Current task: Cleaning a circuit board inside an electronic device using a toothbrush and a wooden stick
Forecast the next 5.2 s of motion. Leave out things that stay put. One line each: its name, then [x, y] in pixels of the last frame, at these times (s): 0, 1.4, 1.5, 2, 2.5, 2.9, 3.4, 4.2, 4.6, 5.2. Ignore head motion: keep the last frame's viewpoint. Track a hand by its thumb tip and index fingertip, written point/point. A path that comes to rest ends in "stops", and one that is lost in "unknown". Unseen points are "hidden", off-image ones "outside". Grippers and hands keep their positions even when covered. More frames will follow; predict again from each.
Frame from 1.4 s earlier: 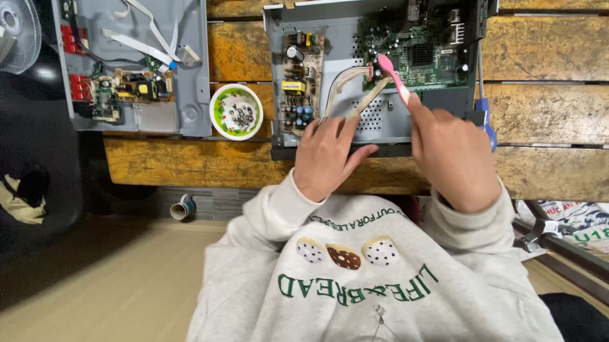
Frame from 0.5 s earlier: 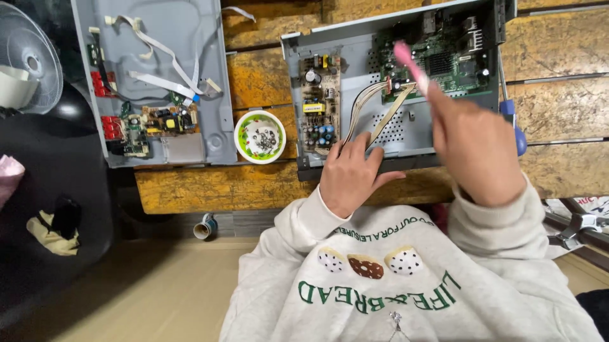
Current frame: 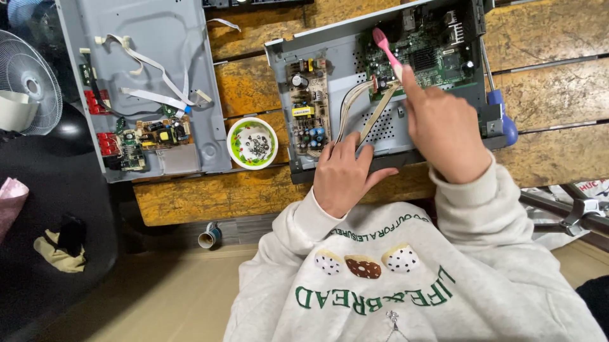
pink and white toothbrush: [401, 72] [422, 88] [421, 80] [413, 103] [428, 95] [427, 104] [430, 133] [447, 115] [421, 104] [505, 64]
left hand: [399, 173]/[365, 152] [398, 171]/[366, 147] [399, 170]/[367, 148] [398, 171]/[367, 147] [400, 170]/[366, 148] [399, 170]/[366, 147] [398, 170]/[367, 146] [398, 171]/[367, 146] [396, 172]/[378, 148] [394, 168]/[378, 147]
right hand: [406, 104]/[405, 68] [434, 110]/[427, 86] [428, 104]/[425, 76] [426, 126]/[419, 100] [438, 114]/[432, 93] [439, 124]/[433, 108] [441, 143]/[437, 131] [481, 129]/[464, 114] [434, 99]/[429, 98] [530, 61]/[521, 53]

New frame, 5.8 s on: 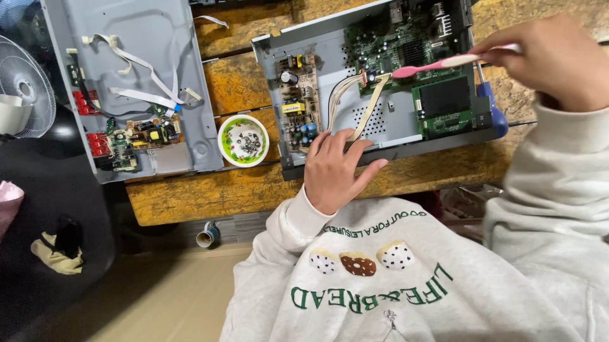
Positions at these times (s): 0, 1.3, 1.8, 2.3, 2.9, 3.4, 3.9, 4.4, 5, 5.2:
pink and white toothbrush: [460, 60] [445, 72] [441, 72] [429, 49] [433, 87] [430, 73] [426, 83] [434, 78] [461, 62] [473, 59]
right hand: [479, 57]/[474, 48] [457, 96]/[462, 95] [457, 96]/[457, 93] [452, 77]/[440, 61] [437, 109]/[439, 92] [437, 93]/[436, 84] [427, 110]/[426, 85] [438, 97]/[436, 88] [465, 89]/[460, 68] [478, 81]/[474, 64]

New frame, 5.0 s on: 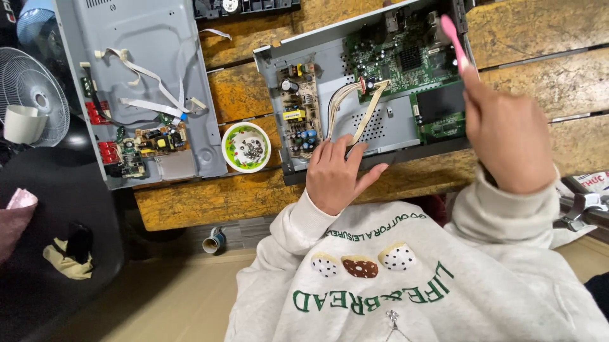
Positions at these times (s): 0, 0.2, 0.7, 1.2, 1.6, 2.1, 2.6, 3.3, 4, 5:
pink and white toothbrush: [463, 65] [476, 62] [464, 50] [452, 73] [476, 61] [483, 73] [490, 90] [534, 71] [490, 73] [475, 75]
right hand: [468, 91]/[463, 71] [481, 84]/[477, 67] [467, 75]/[465, 54] [456, 99]/[457, 79] [478, 92]/[476, 71] [487, 99]/[484, 75] [498, 113]/[495, 83] [495, 126]/[517, 79] [486, 68]/[480, 79] [465, 80]/[466, 81]

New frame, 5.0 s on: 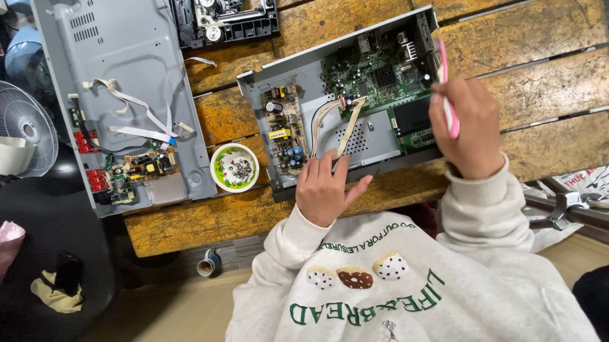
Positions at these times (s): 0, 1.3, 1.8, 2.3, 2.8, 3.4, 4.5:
pink and white toothbrush: [445, 89] [440, 101] [445, 116] [454, 126] [444, 116] [439, 107] [451, 105]
right hand: [437, 94]/[437, 95] [428, 115]/[432, 107] [426, 129]/[435, 122] [456, 137]/[444, 138] [450, 133]/[444, 132] [449, 121]/[439, 122] [452, 107]/[465, 130]

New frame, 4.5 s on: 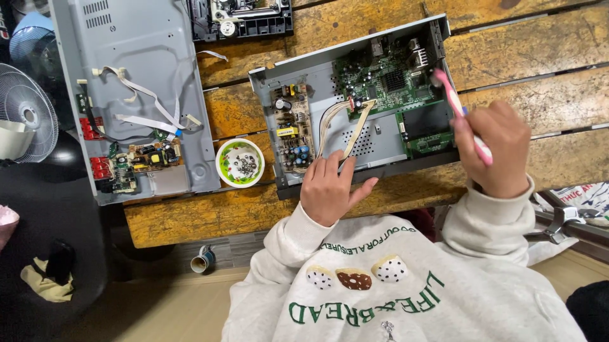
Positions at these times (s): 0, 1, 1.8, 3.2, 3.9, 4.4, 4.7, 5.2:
pink and white toothbrush: [460, 114] [468, 112] [461, 124] [420, 123] [420, 123] [383, 121] [379, 115] [395, 134]
right hand: [461, 116]/[472, 139] [474, 112]/[464, 124] [466, 120]/[460, 139] [416, 137]/[427, 153] [423, 142]/[421, 141] [378, 135]/[387, 137] [375, 135]/[379, 132] [394, 145]/[397, 150]

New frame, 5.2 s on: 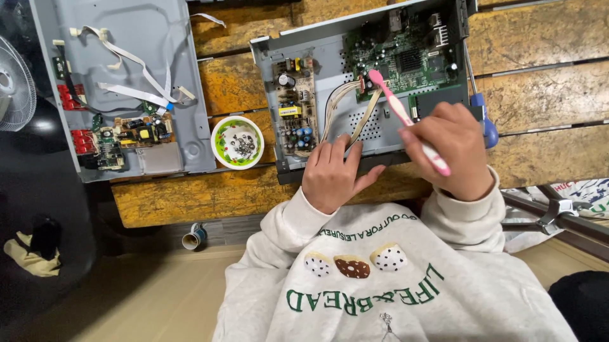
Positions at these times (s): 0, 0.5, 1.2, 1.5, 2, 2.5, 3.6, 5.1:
pink and white toothbrush: [406, 121] [394, 94] [395, 113] [430, 103] [477, 52] [474, 51] [474, 52] [468, 56]
right hand: [404, 133]/[407, 138] [390, 115]/[391, 116] [393, 133]/[392, 132] [436, 127]/[427, 126] [410, 68]/[378, 47] [399, 61]/[367, 34] [400, 65]/[376, 33] [392, 65]/[365, 46]

